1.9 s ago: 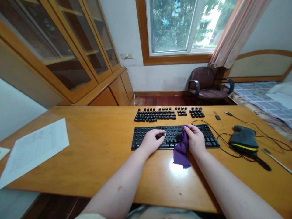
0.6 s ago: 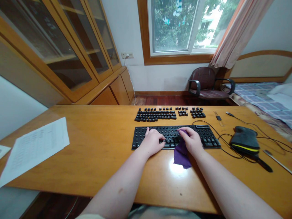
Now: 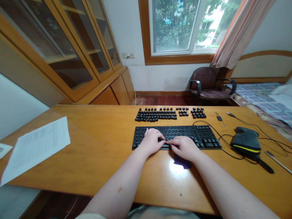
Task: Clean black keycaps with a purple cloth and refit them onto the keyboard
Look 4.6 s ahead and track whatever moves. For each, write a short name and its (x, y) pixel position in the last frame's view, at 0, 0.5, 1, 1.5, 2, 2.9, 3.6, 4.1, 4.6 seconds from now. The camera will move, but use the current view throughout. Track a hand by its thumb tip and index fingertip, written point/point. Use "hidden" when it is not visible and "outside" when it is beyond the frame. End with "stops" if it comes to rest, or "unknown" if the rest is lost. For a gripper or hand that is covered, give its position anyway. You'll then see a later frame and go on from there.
purple cloth: (182, 161) (182, 162) (182, 161) (182, 159) (182, 158) (181, 156) (180, 153) (180, 151) (181, 149)
black keycap: (156, 120) (156, 120) (156, 120) (156, 120) (157, 119) (159, 119) (166, 133) stops
left hand: (165, 141)/(164, 141) (165, 141)/(164, 141) (164, 138)/(163, 139) (155, 120)/(155, 118) (156, 120)/(156, 118) (159, 122)/(159, 120) (167, 137)/(166, 132) stops
right hand: (173, 145)/(166, 144) (172, 145)/(166, 144) (173, 143)/(167, 141) (175, 140)/(170, 138) (176, 140)/(170, 139) (176, 139)/(172, 136) (178, 134)/(177, 131) (180, 132)/(179, 130) (183, 130)/(184, 123)

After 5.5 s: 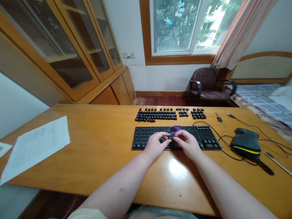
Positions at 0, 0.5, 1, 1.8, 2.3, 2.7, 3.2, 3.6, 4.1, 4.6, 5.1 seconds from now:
purple cloth: (176, 132) (174, 135) (174, 136) (174, 136) (175, 135) (175, 135) (174, 136) (174, 136) (175, 136) (174, 137) (172, 138)

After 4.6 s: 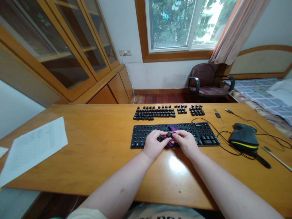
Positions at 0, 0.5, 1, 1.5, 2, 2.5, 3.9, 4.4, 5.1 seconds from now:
purple cloth: (172, 135) (170, 135) (172, 135) (172, 136) (174, 134) (181, 130) stops
black keycap: (169, 135) (166, 136) (168, 136) (168, 136) (167, 134) (162, 135) (160, 139) stops
left hand: (169, 138)/(167, 136) (166, 140)/(166, 137) (167, 139)/(168, 138) (169, 139)/(167, 137) (166, 137)/(167, 132) (161, 137)/(164, 133) (159, 141)/(160, 138) (160, 141)/(161, 139) (160, 138)/(161, 138)
right hand: (173, 134)/(172, 135) (169, 139)/(170, 134) (170, 138)/(169, 136) (170, 138)/(169, 135) (180, 128)/(179, 127) (194, 120)/(193, 120) (191, 121)/(191, 121) stops

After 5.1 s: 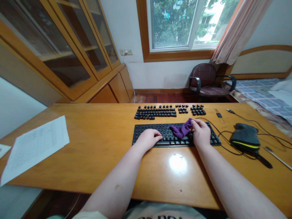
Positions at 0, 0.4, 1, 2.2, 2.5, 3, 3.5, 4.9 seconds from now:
purple cloth: (182, 130) (182, 130) (181, 130) (181, 130) (181, 130) (182, 130) (177, 133) (173, 139)
black keycap: (153, 118) (153, 118) (153, 118) (153, 118) (153, 117) (155, 120) (163, 128) (170, 135)
left hand: (162, 138)/(162, 138) (162, 139)/(162, 138) (162, 140)/(162, 139) (151, 119)/(151, 116) (154, 119)/(154, 118) (155, 121)/(155, 119) (165, 130)/(163, 127) (170, 136)/(173, 134)
right hand: (192, 121)/(191, 121) (192, 121)/(191, 120) (191, 120)/(191, 120) (192, 121)/(191, 121) (192, 120)/(191, 121) (191, 120)/(191, 121) (180, 129)/(179, 127) (172, 136)/(172, 130)

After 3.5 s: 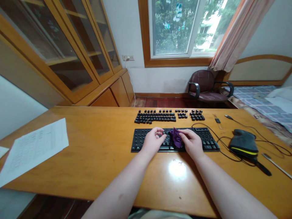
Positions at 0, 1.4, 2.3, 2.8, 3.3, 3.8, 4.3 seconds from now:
purple cloth: (177, 138) (173, 143) stops
black keycap: (163, 133) (170, 140) stops
left hand: (165, 135)/(163, 132) (170, 141)/(172, 138) (170, 141)/(172, 137) stops
right hand: (180, 134)/(178, 132) (172, 141)/(171, 135) (173, 139)/(175, 137) (172, 141)/(173, 137) (171, 141)/(170, 135) (172, 140)/(170, 133) (172, 139)/(171, 137)

